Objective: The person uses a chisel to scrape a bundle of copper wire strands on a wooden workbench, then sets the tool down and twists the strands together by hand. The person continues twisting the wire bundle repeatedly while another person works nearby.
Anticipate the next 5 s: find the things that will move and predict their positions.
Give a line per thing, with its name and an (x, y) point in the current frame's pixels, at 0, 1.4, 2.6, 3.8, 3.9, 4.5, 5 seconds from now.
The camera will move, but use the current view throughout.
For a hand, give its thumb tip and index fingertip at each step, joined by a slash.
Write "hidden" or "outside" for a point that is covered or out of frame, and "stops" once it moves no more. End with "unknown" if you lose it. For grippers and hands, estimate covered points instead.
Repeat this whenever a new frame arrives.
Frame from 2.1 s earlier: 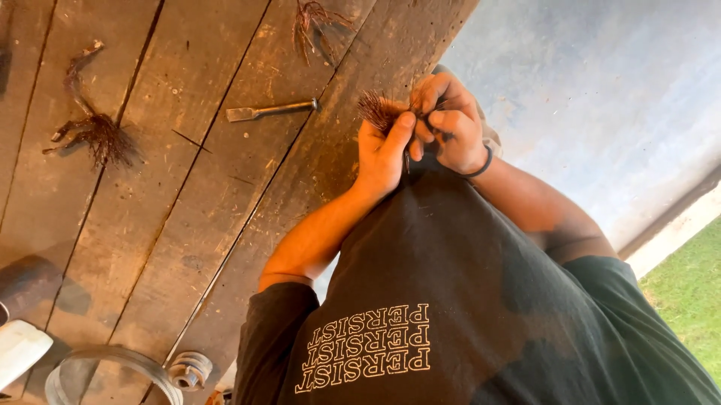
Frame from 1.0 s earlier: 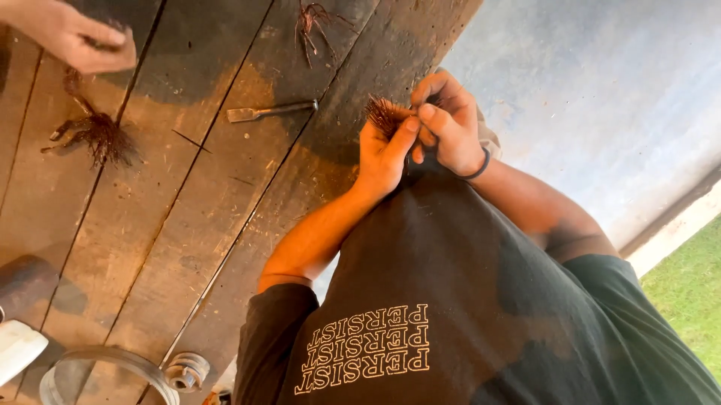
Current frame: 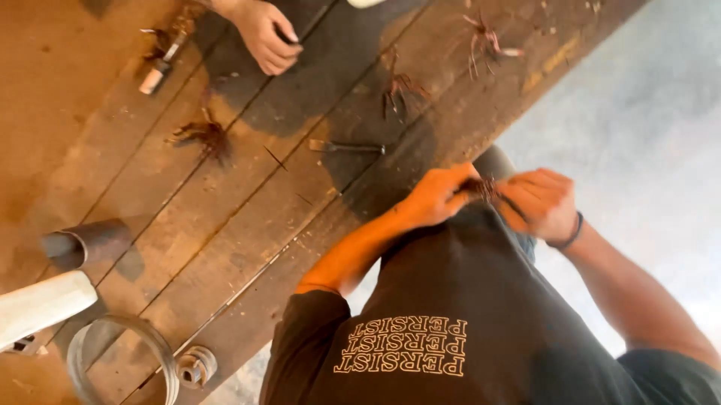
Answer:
copper wire bundle: (480, 188) (479, 181) (462, 175) (478, 182) stops
left hand: (481, 195)/(482, 183) (473, 181)/(485, 177) (475, 171)/(476, 172) (498, 183)/(500, 177) (499, 185)/(500, 180) (497, 191)/(499, 187) (496, 190)/(499, 184)
right hand: (494, 195)/(493, 193) (503, 187)/(502, 183) (487, 196)/(506, 171) (504, 185)/(509, 182) (505, 191)/(510, 186) (509, 181)/(502, 188) (506, 192)/(507, 187)

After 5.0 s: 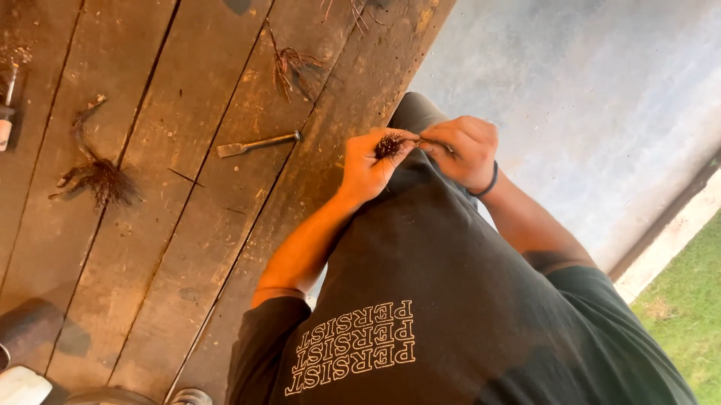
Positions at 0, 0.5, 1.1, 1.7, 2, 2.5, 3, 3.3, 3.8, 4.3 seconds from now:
copper wire bundle: (390, 145) (397, 151) (396, 153) (398, 148) (359, 116) (373, 120) (378, 122) (390, 127) (391, 131) (374, 125)
small dark sandpaper piece: hidden hidden (442, 131) (434, 133) (430, 135) (423, 137) (417, 137) (437, 120) (422, 141) (425, 124)
left hand: (412, 145)/(413, 137) (400, 143)/(412, 133) (406, 145)/(415, 135) (409, 145)/(414, 135) (376, 116)/(385, 121) (383, 154)/(384, 112) (390, 151)/(395, 110) (393, 159)/(404, 127) (401, 159)/(402, 110) (387, 141)/(388, 133)
right hand: (421, 143)/(422, 137) (423, 145)/(429, 119) (425, 135)/(422, 126) (424, 134)/(422, 142) (412, 149)/(411, 152) (404, 148)/(405, 128) (390, 132)/(394, 134) (420, 110)/(421, 117) (394, 146)/(402, 135) (396, 130)/(405, 133)

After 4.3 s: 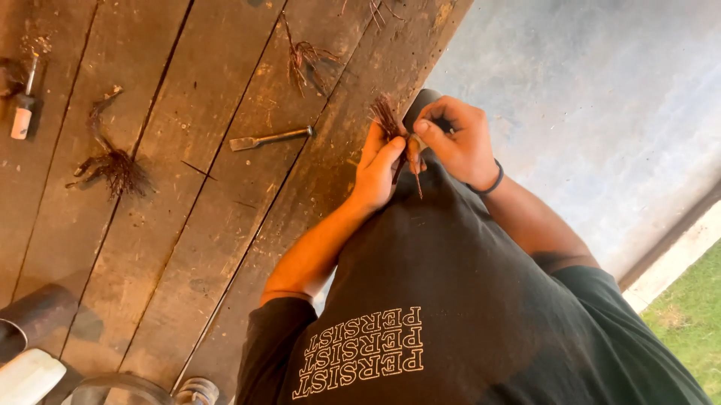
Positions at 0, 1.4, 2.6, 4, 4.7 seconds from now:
right hand: (413, 129)/(422, 133) (419, 132)/(415, 107) (411, 131)/(411, 134) (410, 134)/(415, 135) (401, 151)/(411, 136)

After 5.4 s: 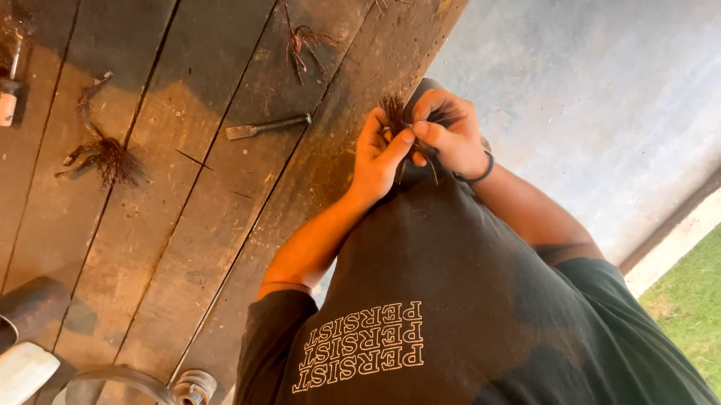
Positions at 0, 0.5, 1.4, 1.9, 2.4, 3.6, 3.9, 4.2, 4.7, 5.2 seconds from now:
copper wire bundle: (395, 116) (383, 111) (422, 115) (420, 128) (417, 136) (371, 102) (359, 90) (387, 105) (388, 116) (384, 109)
small dark sandpaper piece: (440, 117) (480, 90) (437, 113) (446, 137) (446, 145) (442, 126) (439, 117) (437, 107) (420, 116) (421, 110)
left hand: (413, 133)/(404, 130) (397, 127)/(392, 123) (414, 126)/(416, 113) (399, 126)/(408, 115) (397, 126)/(407, 119) (385, 103)/(385, 90) (373, 91)/(388, 94) (398, 118)/(406, 114) (405, 124)/(402, 113) (404, 126)/(402, 114)
right hand: (412, 122)/(417, 123) (448, 104)/(455, 104) (429, 128)/(429, 118) (431, 123)/(426, 129) (432, 120)/(431, 134) (416, 125)/(415, 125) (400, 147)/(396, 149) (411, 113)/(409, 101) (401, 122)/(402, 109) (400, 110)/(402, 109)

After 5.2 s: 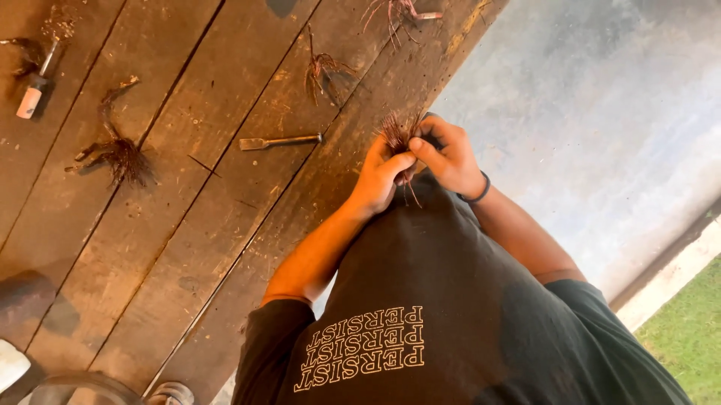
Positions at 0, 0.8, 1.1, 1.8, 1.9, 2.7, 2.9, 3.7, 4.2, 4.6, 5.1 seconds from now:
copper wire bundle: (399, 137) (389, 134) (386, 132) (385, 134) (385, 135) (381, 137) (384, 135) (387, 138) stops
left hand: (416, 155)/(414, 144) (409, 146)/(412, 144) (408, 141)/(406, 145) (404, 143)/(403, 140) (403, 142)/(402, 140) (404, 142)/(404, 140) (404, 142)/(404, 141) (404, 143)/(403, 144) (405, 149)/(403, 144) stops
right hand: (413, 140)/(415, 139) (413, 136)/(420, 139) (418, 135)/(420, 141) (410, 136)/(408, 141) (411, 135)/(412, 139) (411, 135)/(416, 135) (418, 133)/(415, 132) (409, 135)/(410, 136) (405, 138)/(408, 138) (412, 137)/(413, 136) (424, 140)/(424, 124)

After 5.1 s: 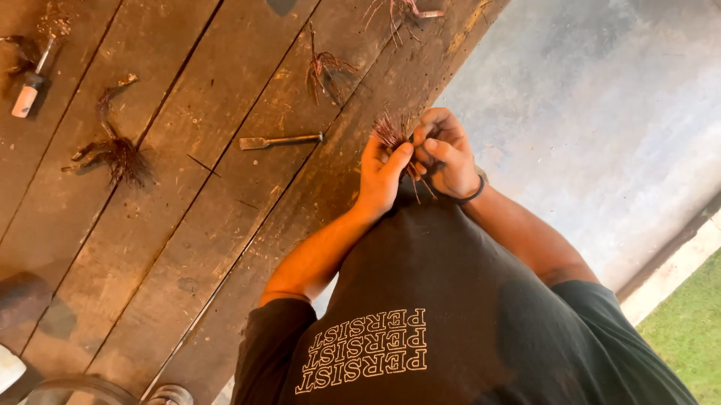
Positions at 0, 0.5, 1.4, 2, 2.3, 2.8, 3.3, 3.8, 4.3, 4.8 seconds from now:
copper wire bundle: (393, 136) (398, 135) (398, 138) (398, 138) (393, 141) (388, 135) (425, 168) (444, 161) (456, 146) (454, 152)
small dark sandpaper piece: hidden hidden hidden hidden hidden hidden (444, 177) (457, 152) (470, 148) (479, 150)
left hand: (411, 146)/(405, 140) (413, 146)/(408, 143) (411, 148)/(410, 142) (411, 151)/(409, 144) (410, 150)/(407, 146) (406, 147)/(408, 142) (408, 159)/(437, 150) (454, 149)/(471, 152) (480, 145)/(488, 137) (481, 142)/(488, 138)
right hand: (426, 139)/(426, 123) (418, 132)/(419, 137) (416, 137)/(417, 127) (418, 128)/(419, 132) (425, 134)/(422, 140) (416, 158)/(414, 156) (429, 160)/(426, 174) (455, 150)/(453, 155) (485, 138)/(476, 154) (493, 140)/(487, 149)

